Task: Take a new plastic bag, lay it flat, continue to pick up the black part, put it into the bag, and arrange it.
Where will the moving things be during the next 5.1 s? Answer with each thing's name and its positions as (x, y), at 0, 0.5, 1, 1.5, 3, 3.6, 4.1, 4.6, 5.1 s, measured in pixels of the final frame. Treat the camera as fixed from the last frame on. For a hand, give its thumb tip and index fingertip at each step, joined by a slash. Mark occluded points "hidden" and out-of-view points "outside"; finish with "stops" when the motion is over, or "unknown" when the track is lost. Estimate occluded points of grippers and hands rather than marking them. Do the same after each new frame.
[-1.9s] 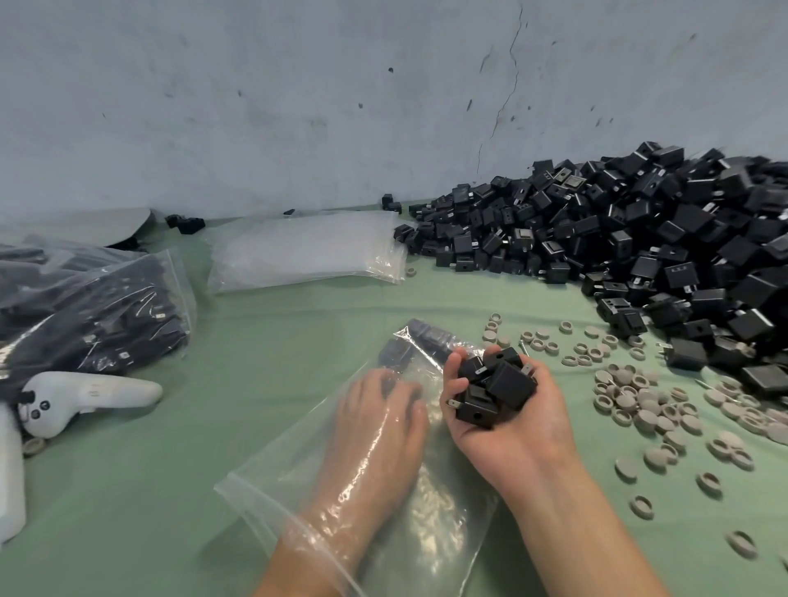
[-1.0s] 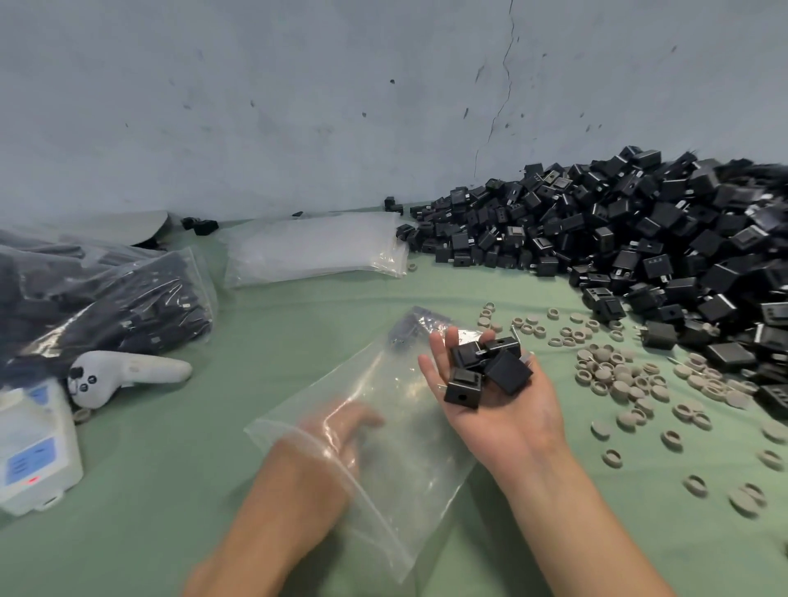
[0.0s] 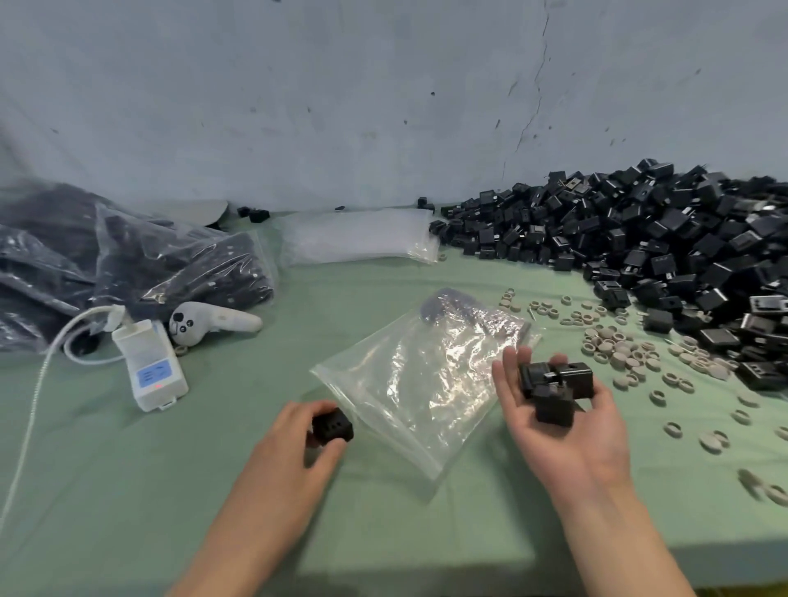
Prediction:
clear zip plastic bag: (428, 375) (421, 371) (428, 365) (433, 360) (420, 374) (418, 378) (412, 351) (412, 371) (412, 371)
black plug adapter: (331, 427) (398, 406) (436, 352) (452, 331) hidden hidden hidden hidden hidden
black plug adapter: (554, 405) (553, 393) (553, 338) (546, 327) (541, 323) (537, 325) (509, 338) (443, 384) (344, 409)
black plug adapter: (537, 378) (540, 369) (542, 319) (537, 307) (532, 304) (527, 305) (494, 316) (426, 359) (480, 345)
black plug adapter: (574, 380) (572, 371) (571, 318) (563, 306) (558, 302) (555, 303) (523, 310) (456, 348) (511, 339)
left hand: (344, 443)/(345, 412) (401, 413)/(402, 399) (430, 359)/(437, 336) (455, 353)/(452, 351) (454, 340)/(455, 329) (453, 334)/(448, 309) (358, 371)/(385, 362) (455, 402)/(445, 366) (349, 426)/(353, 407)
right hand: (570, 363)/(555, 349) (570, 356)/(553, 345) (566, 303)/(552, 299) (557, 294)/(546, 289) (551, 291)/(540, 284) (550, 292)/(536, 285) (527, 296)/(503, 293) (462, 326)/(436, 336) (512, 319)/(492, 324)

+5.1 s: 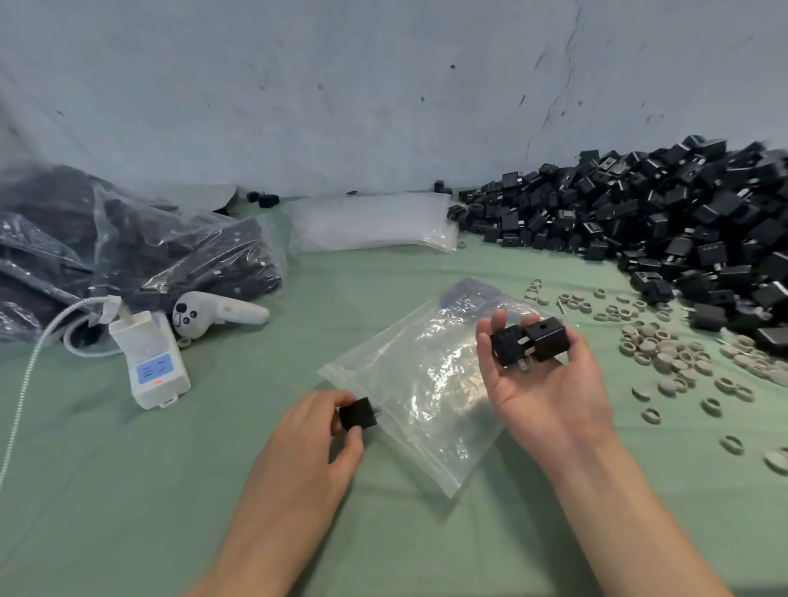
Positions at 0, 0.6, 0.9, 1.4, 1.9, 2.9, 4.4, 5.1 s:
clear zip plastic bag: (431, 375) (431, 375) (437, 370) (441, 367) (448, 367) (439, 377) (469, 344) (469, 344)
black plug adapter: (357, 415) (372, 401) (396, 418) (432, 379) (456, 350) hidden hidden hidden
black plug adapter: (510, 345) (522, 339) (536, 338) (554, 323) (578, 300) (597, 294) (439, 388) (383, 427)
black plug adapter: (547, 338) (559, 333) (572, 332) (590, 318) (615, 296) (632, 292) (477, 359) (551, 328)
left hand: (362, 433)/(366, 412) (377, 428)/(375, 406) (382, 432)/(388, 417) (425, 383)/(431, 366) (449, 359)/(462, 353) (486, 342)/(494, 320) (437, 424)/(443, 374) (399, 448)/(379, 422)
right hand: (547, 316)/(526, 322) (556, 309)/(539, 317) (568, 310)/(549, 314) (589, 297)/(569, 299) (611, 279)/(598, 281) (633, 275)/(616, 273) (455, 332)/(447, 367) (540, 305)/(533, 324)

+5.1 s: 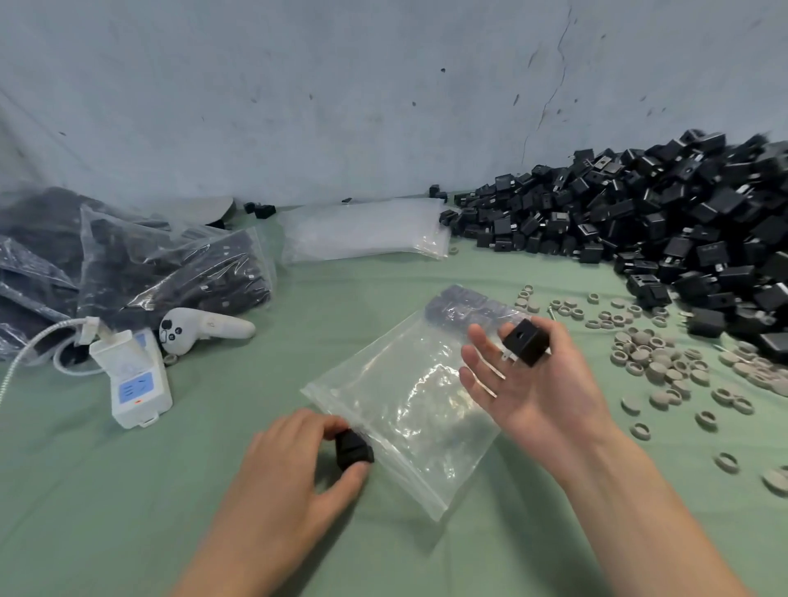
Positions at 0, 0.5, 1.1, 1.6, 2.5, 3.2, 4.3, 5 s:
clear zip plastic bag: (416, 391) (419, 385) (441, 368) (437, 373) (429, 375) (434, 370) (401, 383) (401, 383)
black plug adapter: (353, 448) (400, 414) (443, 383) (456, 386) (492, 346) (501, 333) hidden hidden
black plug adapter: (527, 342) (542, 330) (609, 308) (618, 311) (595, 324) (598, 330) (512, 337) (325, 377)
left hand: (367, 471)/(351, 442) (392, 444)/(388, 422) (467, 402)/(424, 323) (447, 399)/(476, 377) (479, 382)/(493, 361) (488, 368)/(499, 362) (342, 401)/(363, 412) (337, 375)/(347, 358)
right hand: (517, 318)/(507, 339) (539, 307)/(527, 323) (604, 288)/(593, 300) (615, 293)/(606, 302) (590, 311)/(569, 304) (593, 317)/(584, 308) (484, 325)/(496, 314) (311, 389)/(298, 340)

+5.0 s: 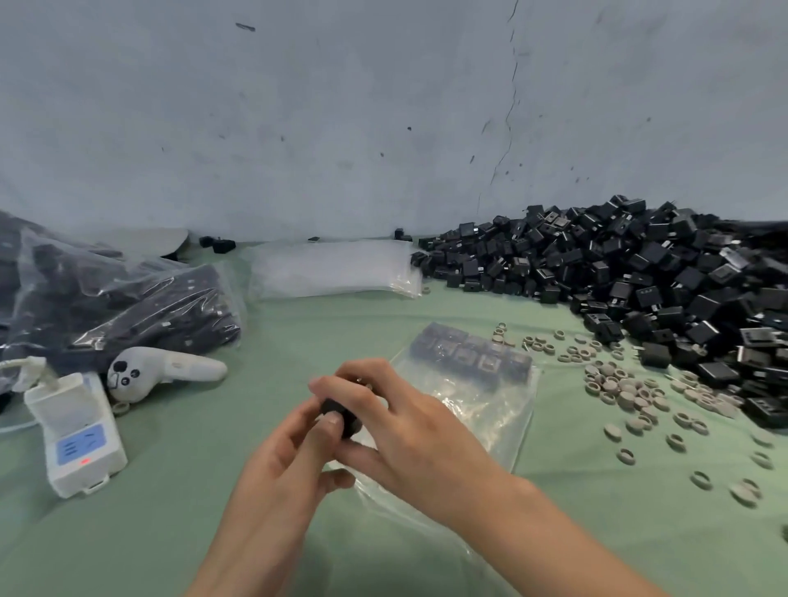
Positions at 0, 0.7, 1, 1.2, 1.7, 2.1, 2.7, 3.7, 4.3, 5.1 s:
clear zip plastic bag: (456, 412) (456, 412) (459, 404) (442, 406) (438, 420) (432, 429) (398, 424) (381, 427) (390, 401) (389, 422)
black plug adapter: (341, 416) (365, 519) (385, 441) (401, 466) (467, 454) (504, 426) (501, 420) (520, 371) (498, 356) hidden
left hand: (357, 413)/(358, 395) (368, 491)/(368, 496) (398, 430)/(401, 432) (412, 499)/(392, 512) (468, 469)/(468, 436) (504, 435)/(497, 398) (502, 426)/(509, 411) (527, 397)/(531, 369) (455, 398)/(484, 385) (505, 292)/(483, 263)
right hand: (325, 431)/(316, 376) (542, 386)/(544, 351) (539, 387)/(536, 357) (538, 388)/(533, 360) (545, 388)/(533, 364) (546, 387)/(533, 364) (531, 379)/(531, 363) (532, 380)/(536, 355) (547, 382)/(542, 356) (563, 345)/(544, 344)

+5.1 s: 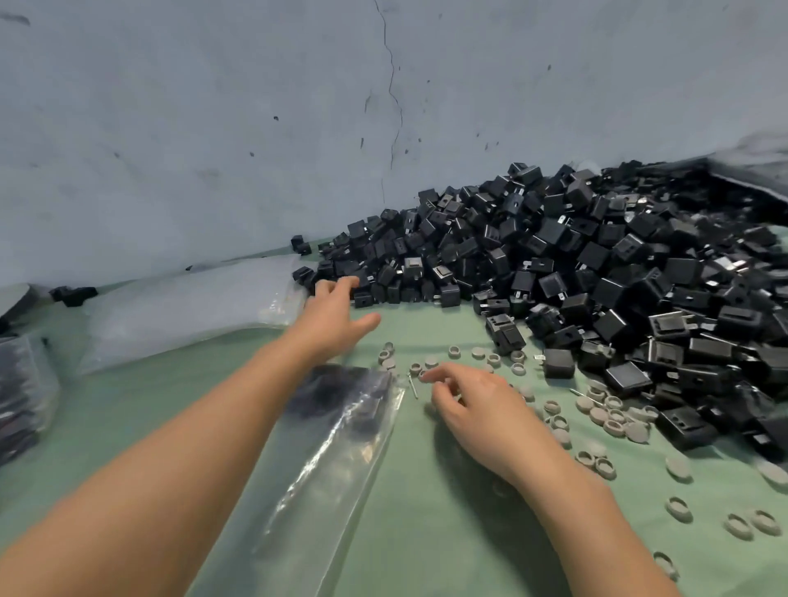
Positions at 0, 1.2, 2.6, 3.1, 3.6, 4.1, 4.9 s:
clear zip plastic bag: (302, 474) (302, 474) (302, 474) (302, 474) (302, 474) (302, 474) (272, 472)
black plug adapter: hidden hidden (391, 308) (402, 303) (46, 567) outside (192, 546)
handful of black plug adapters: hidden (379, 280) (496, 359) (483, 360) (398, 462) (362, 525) (322, 455)
black plug adapter: hidden hidden (507, 322) (489, 322) (396, 414) (366, 474) (323, 411)
left hand: (380, 314)/(356, 278) (397, 296)/(383, 287) (401, 308)/(394, 294) (420, 300)/(407, 303) (31, 523)/(86, 539) outside (194, 543)/(200, 536)
right hand: (438, 382)/(422, 379) (464, 343)/(449, 326) (529, 311)/(483, 315) (504, 300)/(466, 319) (409, 388)/(356, 420) (374, 444)/(324, 465) (330, 383)/(287, 409)

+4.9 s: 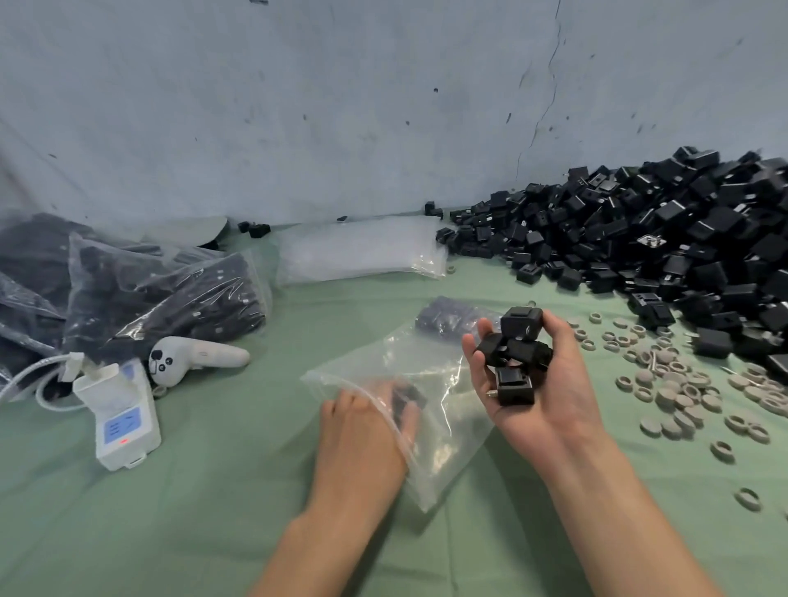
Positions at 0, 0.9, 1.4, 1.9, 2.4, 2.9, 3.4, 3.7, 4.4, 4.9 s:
clear zip plastic bag: (412, 388) (420, 413) (425, 413) (423, 412) (425, 414) (427, 415) (428, 406) (430, 386) stops
black plug adapter: (406, 400) (406, 408) (408, 381) (404, 357) (410, 350) (416, 339) hidden hidden hidden hidden
handful of black plug adapters: (516, 356) (505, 336) (508, 333) (515, 335) (526, 337) (532, 337) (531, 347) (527, 379) (448, 383) (495, 374)
black plug adapter: (521, 324) (510, 306) (514, 304) (523, 305) (535, 307) (542, 307) (541, 315) (539, 344) (447, 361) (352, 436)
left hand: (413, 396)/(407, 397) (417, 426)/(425, 394) (435, 424)/(426, 374) (435, 384)/(428, 385) (426, 370)/(420, 350) (415, 361)/(416, 354) (409, 400)/(426, 406) (371, 442)/(402, 446) (463, 369)/(444, 336) (335, 448)/(358, 416)
right hand: (531, 303)/(490, 318) (521, 286)/(480, 304) (523, 285)/(480, 298) (531, 287)/(490, 301) (540, 291)/(497, 304) (547, 293)/(513, 305) (546, 299)/(501, 311) (543, 327)/(507, 335) (454, 348)/(415, 350) (512, 325)/(494, 317)

